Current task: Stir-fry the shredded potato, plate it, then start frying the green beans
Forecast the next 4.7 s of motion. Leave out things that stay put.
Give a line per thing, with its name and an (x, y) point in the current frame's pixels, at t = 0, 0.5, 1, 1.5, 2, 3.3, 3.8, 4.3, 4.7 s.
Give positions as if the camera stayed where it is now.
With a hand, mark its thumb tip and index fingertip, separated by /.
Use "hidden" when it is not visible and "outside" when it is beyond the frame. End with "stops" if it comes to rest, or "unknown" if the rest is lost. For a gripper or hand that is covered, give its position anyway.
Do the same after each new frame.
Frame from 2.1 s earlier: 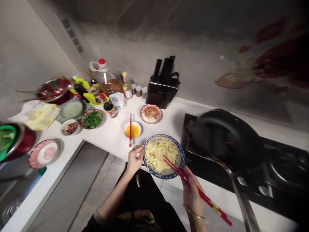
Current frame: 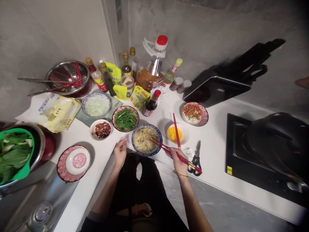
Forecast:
pair of red chopsticks: (176, 155) (180, 152) (229, 179) (203, 161) (168, 154) (165, 159) (161, 151) (167, 148) (155, 143)
right hand: (171, 148)/(169, 149) (179, 145)/(174, 146) (236, 164)/(220, 178) (201, 148)/(195, 156) (161, 146)/(157, 145) (160, 154)/(157, 149) (157, 148)/(153, 143) (163, 145)/(159, 141) (157, 145)/(150, 140)

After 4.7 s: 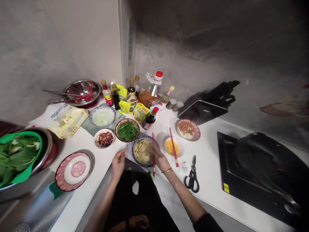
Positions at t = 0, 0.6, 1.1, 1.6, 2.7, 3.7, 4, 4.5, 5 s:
black frying pan with steel handle: (271, 162) (271, 162) (271, 162) (271, 162) (291, 171) (297, 175) (295, 178) (306, 183) outside
black spatula with red band: hidden hidden outside outside (290, 177) (290, 177) (290, 177) (290, 177) hidden
silver stove knob: hidden hidden (300, 213) (300, 213) (300, 213) (296, 217) (297, 220) outside outside
left hand: (125, 152)/(126, 149) (142, 163)/(139, 168) (239, 225)/(229, 224) outside outside outside outside outside outside
right hand: (155, 155)/(149, 150) (161, 175)/(159, 180) outside outside unknown

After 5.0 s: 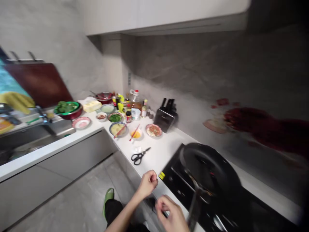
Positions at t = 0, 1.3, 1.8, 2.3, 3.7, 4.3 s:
black spatula with red band: hidden hidden hidden hidden (264, 224) (211, 188)
white paper towel: hidden hidden hidden (64, 108) (209, 152) (199, 163)

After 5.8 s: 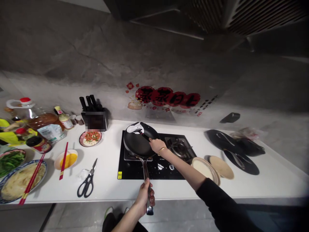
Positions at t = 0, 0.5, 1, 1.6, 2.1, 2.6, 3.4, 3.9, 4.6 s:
black spatula with red band: (146, 136) (149, 142) (151, 153) (146, 141) (145, 146) (146, 146) (147, 147) (153, 137) (156, 136)
white paper towel: (135, 129) (137, 135) (135, 147) (131, 134) (130, 134) (132, 139) (135, 147) (141, 132) (144, 134)
right hand: (151, 142)/(150, 139) (155, 147)/(154, 145) (164, 153)/(161, 155) (159, 142)/(160, 149) (161, 144)/(161, 150) unknown

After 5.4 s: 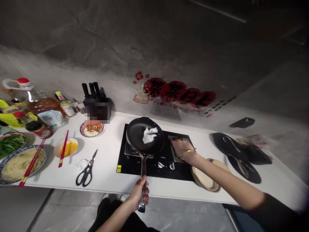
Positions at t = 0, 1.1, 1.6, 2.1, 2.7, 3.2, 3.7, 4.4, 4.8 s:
black spatula with red band: (164, 137) (150, 143) (146, 159) (115, 175) (132, 162) (172, 151) (180, 164) (174, 163) (168, 153)
white paper towel: (150, 135) (136, 127) (123, 133) (89, 159) (85, 157) stops
left hand: (145, 173)/(146, 184) (144, 173)/(144, 181) (91, 154)/(103, 151) (90, 163)/(86, 155) (82, 157)/(87, 158) (136, 177)/(138, 184) (143, 178)/(142, 189) (142, 179)/(142, 189) (108, 158)/(107, 155)
right hand: (177, 145)/(171, 144) (167, 156)/(164, 155) (171, 176)/(161, 174) (141, 185)/(136, 178) (153, 184)/(148, 176) (178, 183)/(175, 184) (185, 197)/(179, 193) (180, 186)/(177, 181) (169, 182)/(168, 177)

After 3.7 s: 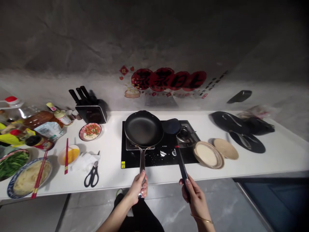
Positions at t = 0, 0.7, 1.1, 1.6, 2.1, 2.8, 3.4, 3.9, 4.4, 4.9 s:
black frying pan with steel handle: (144, 129) (143, 129) (143, 129) (143, 129) (143, 129) (144, 128) (144, 128) (142, 128) (141, 129) (138, 132)
black spatula with red band: (178, 150) (172, 150) (165, 141) (180, 150) (182, 152) (155, 138) (162, 130) (157, 135) (152, 140) (117, 147)
white paper towel: (87, 161) (87, 161) (87, 161) (119, 132) (153, 135) (141, 134) (150, 126) (141, 132) (131, 138) (92, 143)
left hand: (145, 169)/(146, 179) (144, 170)/(146, 180) (109, 157)/(108, 155) (119, 129)/(119, 128) (147, 129)/(149, 130) (145, 164)/(148, 172) (145, 165)/(147, 172) (145, 165)/(147, 172) (145, 165)/(148, 172) (120, 170)/(118, 169)
right hand: (185, 179)/(180, 176) (180, 170)/(177, 166) (168, 168)/(168, 164) (176, 177)/(176, 174) (190, 179)/(189, 171) (169, 145)/(164, 141) (173, 135)/(170, 136) unknown

